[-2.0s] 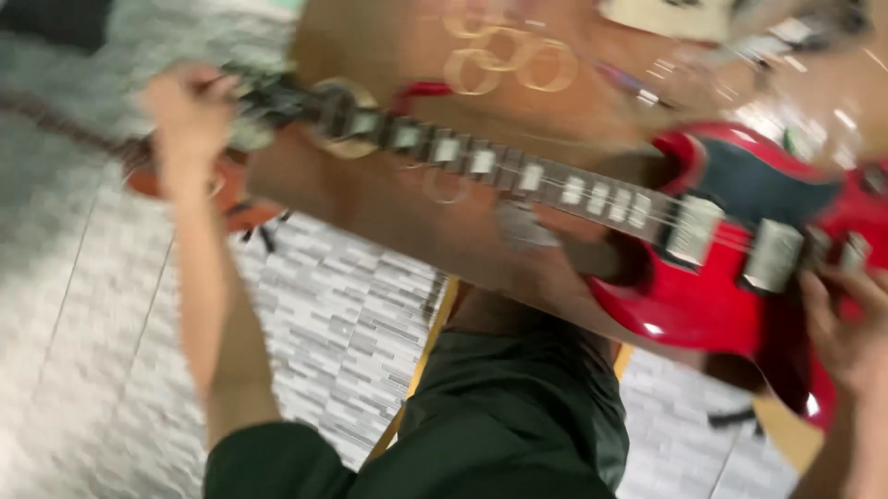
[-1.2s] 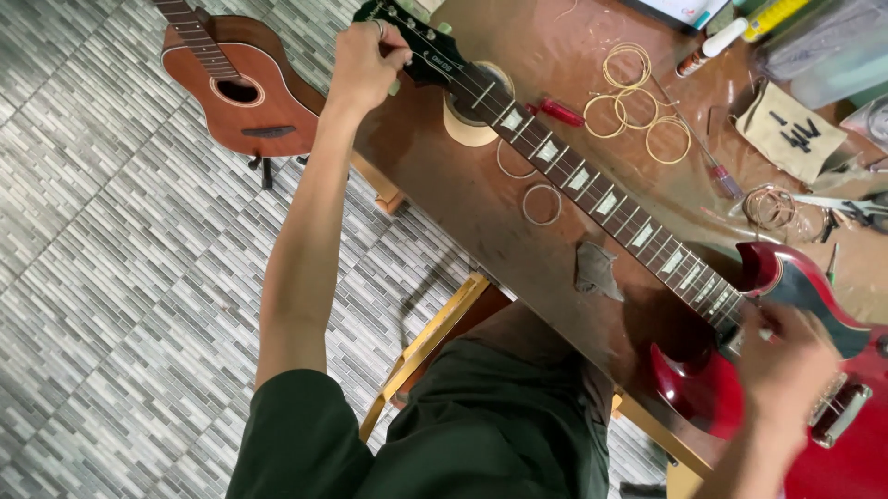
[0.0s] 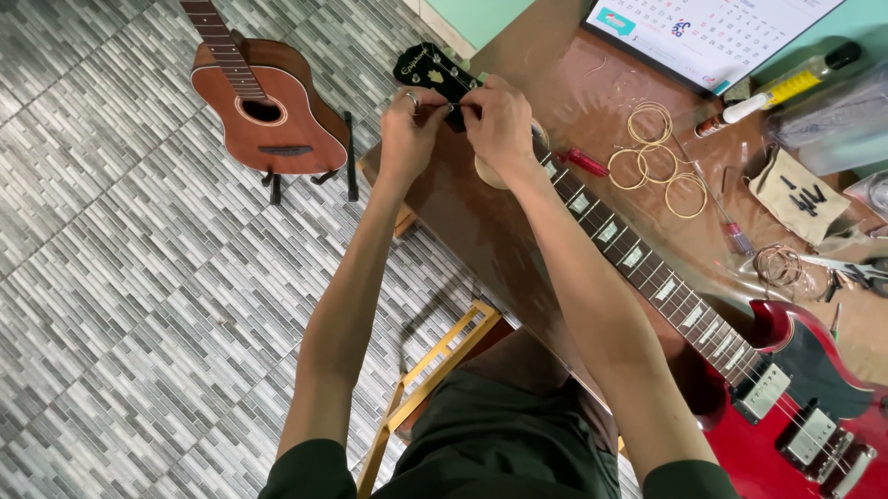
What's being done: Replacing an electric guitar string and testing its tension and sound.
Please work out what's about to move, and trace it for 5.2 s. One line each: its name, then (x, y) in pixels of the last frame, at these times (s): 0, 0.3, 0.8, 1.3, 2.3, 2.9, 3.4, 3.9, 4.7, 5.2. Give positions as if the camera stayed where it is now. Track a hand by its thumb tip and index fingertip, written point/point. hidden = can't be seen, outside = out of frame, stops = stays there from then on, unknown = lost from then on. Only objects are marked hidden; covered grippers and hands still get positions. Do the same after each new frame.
long thin steel guitar string: (617, 259) (590, 250) (560, 240) (621, 269) outside outside hidden hidden (764, 397) (562, 486)
left hand: (444, 108)/(444, 101) (439, 103)/(443, 102) (416, 94)/(419, 94) (396, 68)/(399, 72) (503, 344)/(513, 328) outside outside outside (544, 381)/(542, 399) (532, 438)/(493, 426)
right hand: (470, 103)/(461, 106) (480, 122)/(474, 124) (749, 412)/(743, 398) (857, 475)/(853, 474) outside outside outside unknown

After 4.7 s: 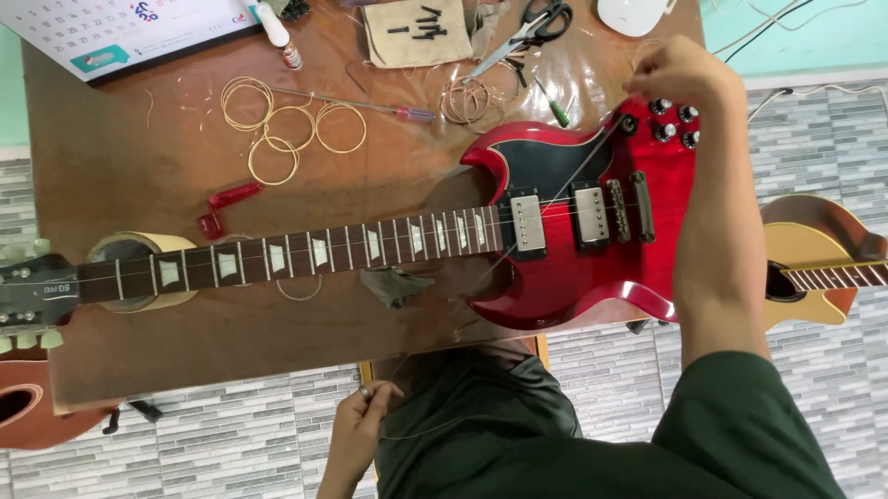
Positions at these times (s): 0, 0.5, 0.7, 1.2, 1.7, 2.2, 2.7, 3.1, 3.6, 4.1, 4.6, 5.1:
long thin steel guitar string: (534, 222) (472, 446) (417, 396) (349, 424) (342, 325) (344, 329) (357, 401) (359, 403) (354, 392) (378, 377) (390, 411) (411, 374)
coiled silver guitar string: (240, 264) (240, 264) (240, 264) (240, 264) (253, 261) (212, 344) (302, 481) (312, 498) (331, 487) (323, 452) (338, 453) (347, 425)
left hand: (388, 388)/(404, 400) (413, 446)/(374, 476) (323, 468)/(312, 469) (310, 445)/(328, 420) (264, 285)/(255, 285) (223, 367)/(227, 365) (247, 485)/(261, 468) outside/(270, 486) (286, 495)/(298, 483) (266, 480)/(284, 471) (284, 487)/(297, 475) (298, 470)/(304, 448)
right hand: (632, 83)/(656, 94) (532, 59)/(557, 14) (521, 150)/(535, 121) (371, 383)/(373, 382) (359, 307)/(357, 313) (361, 305)/(359, 307) (383, 371)/(389, 364) (385, 373)/(389, 367) (377, 364)/(378, 367) (397, 351)/(397, 352) (416, 386)/(421, 376) (430, 358)/(435, 354)

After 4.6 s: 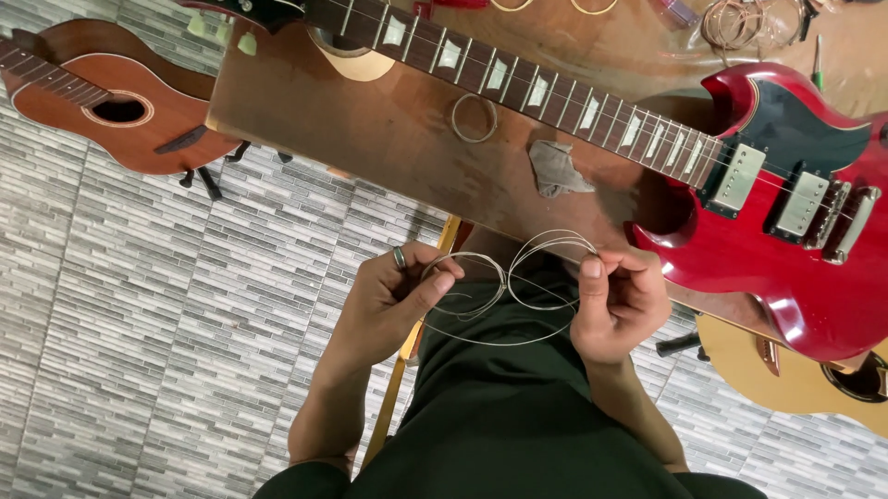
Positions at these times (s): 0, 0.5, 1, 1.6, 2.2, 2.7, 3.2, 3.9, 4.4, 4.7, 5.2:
long thin steel guitar string: (549, 270) (573, 252) (506, 287) (502, 374) (468, 384) (504, 222) (507, 219) (514, 272) (516, 269) (514, 269) (529, 287)
coiled silver guitar string: (466, 286) (467, 269) (439, 263) (457, 260) (477, 263) (443, 151) (406, 112) stops
coiled silver guitar string: (473, 118) (473, 118) (479, 118) (514, 172) (550, 250) (503, 163) (503, 114) stops
left hand: (447, 278)/(457, 276) (455, 273)/(459, 260) (389, 246)/(417, 243) (409, 248)/(438, 243) (436, 258)/(465, 250) (423, 142)/(436, 141) (399, 124)/(389, 127) (379, 243)/(383, 252) (386, 188)/(386, 193) (354, 191)/(336, 186) (521, 295)/(529, 285)
right hand: (595, 259)/(600, 254) (608, 244)/(609, 244) (490, 132)/(518, 150) (535, 184)/(538, 188) (580, 259)/(588, 280) (522, 174)/(519, 182) (525, 191)/(525, 195) (500, 271)/(499, 264) (529, 263)/(520, 273) (535, 266)/(526, 271) (561, 291)/(550, 290)

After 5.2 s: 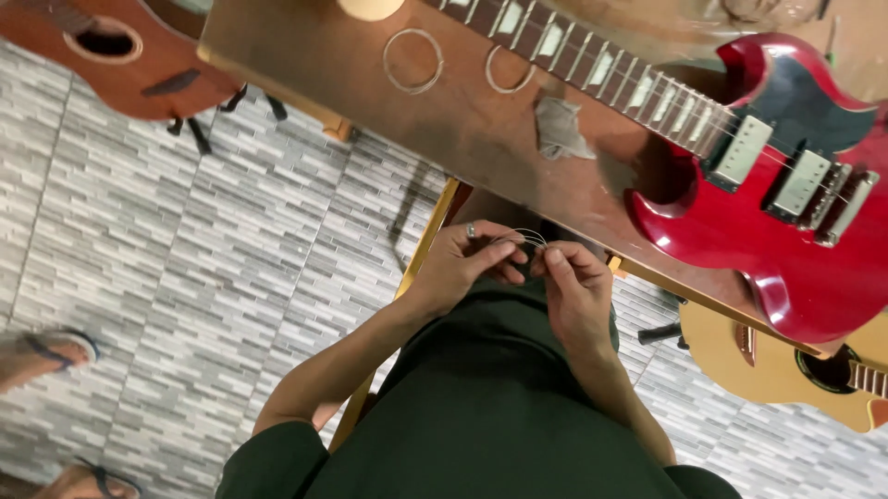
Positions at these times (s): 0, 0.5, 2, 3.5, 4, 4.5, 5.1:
long thin steel guitar string: (522, 245) (564, 245) (616, 271) (600, 263) (603, 264) (603, 282) (627, 294)
left hand: (513, 250)/(522, 242) (542, 218)/(555, 222) (594, 252)/(600, 270) (585, 231)/(595, 248) (593, 232)/(603, 247) (598, 241)/(611, 257) (615, 264)/(626, 266)
right hand: (553, 252)/(542, 251) (593, 283)/(606, 263) (625, 277)/(633, 266) (715, 175)/(731, 154) (633, 263)/(627, 251) (633, 280)/(649, 257) (659, 287)/(644, 281)

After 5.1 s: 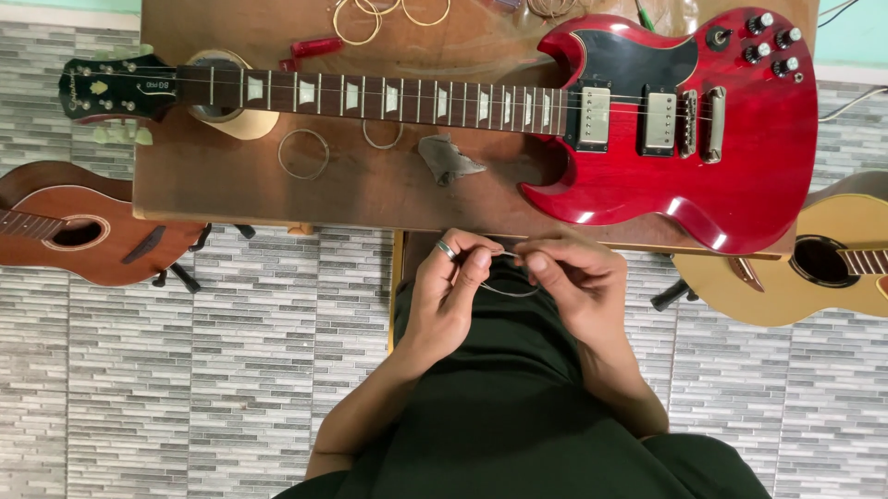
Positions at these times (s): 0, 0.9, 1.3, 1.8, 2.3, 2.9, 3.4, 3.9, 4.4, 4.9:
long thin steel guitar string: (508, 273) (530, 244) (515, 243) (500, 247) (508, 232) (511, 262) (528, 229) (508, 233) (503, 263) (509, 241)
left hand: (483, 252)/(500, 250) (456, 250)/(438, 193) (508, 236)/(516, 227) (490, 230)/(511, 202) (506, 257)/(493, 197) (463, 255)/(473, 210) (508, 259)/(517, 270) (508, 230)/(506, 213) (484, 239)/(506, 245) (416, 201)/(425, 200)
right hand: (530, 256)/(519, 256) (558, 215)/(537, 217) (541, 230)/(517, 227) (536, 211)/(514, 209) (499, 229)/(500, 205) (555, 216)/(534, 222) (574, 210)/(551, 206) (514, 221)/(503, 211) (527, 226)/(520, 213) (550, 215)/(542, 195)

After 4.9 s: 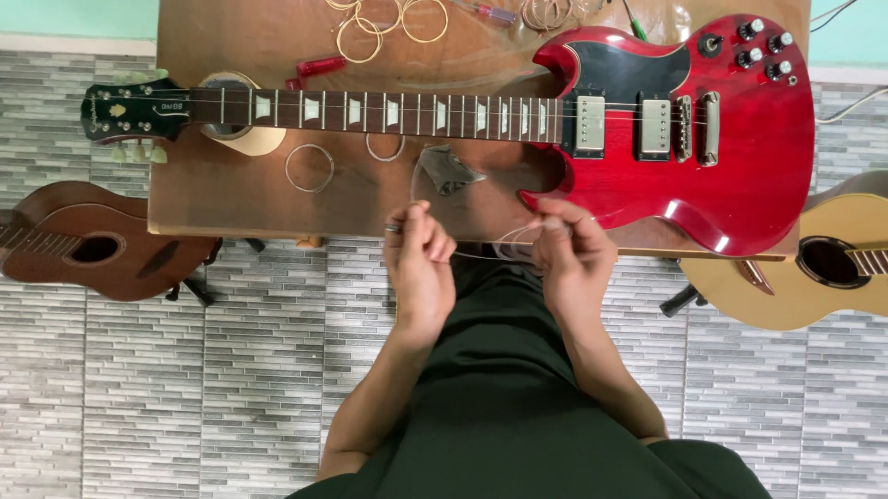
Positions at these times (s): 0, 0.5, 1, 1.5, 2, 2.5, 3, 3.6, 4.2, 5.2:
long thin steel guitar string: (508, 247) (518, 243) (532, 226) (518, 259) (525, 247) (506, 269) (515, 256) (567, 242) (615, 230) (623, 214)
left hand: (417, 210)/(425, 209) (513, 256)/(481, 206) (402, 208)/(416, 200) (500, 230)/(511, 235) (483, 233)/(487, 235) (492, 233)/(498, 239) (507, 239)/(511, 225) (567, 325)/(560, 323) (609, 237)/(613, 236) (615, 214)/(615, 211)
right hand: (547, 220)/(538, 201) (547, 220)/(530, 207) (713, 264)/(701, 262) (645, 271)/(643, 243) (562, 231)/(534, 236) (560, 242)/(551, 252) (602, 247)/(601, 252) (718, 322)/(722, 291) (617, 230)/(613, 218) (634, 217)/(630, 217)

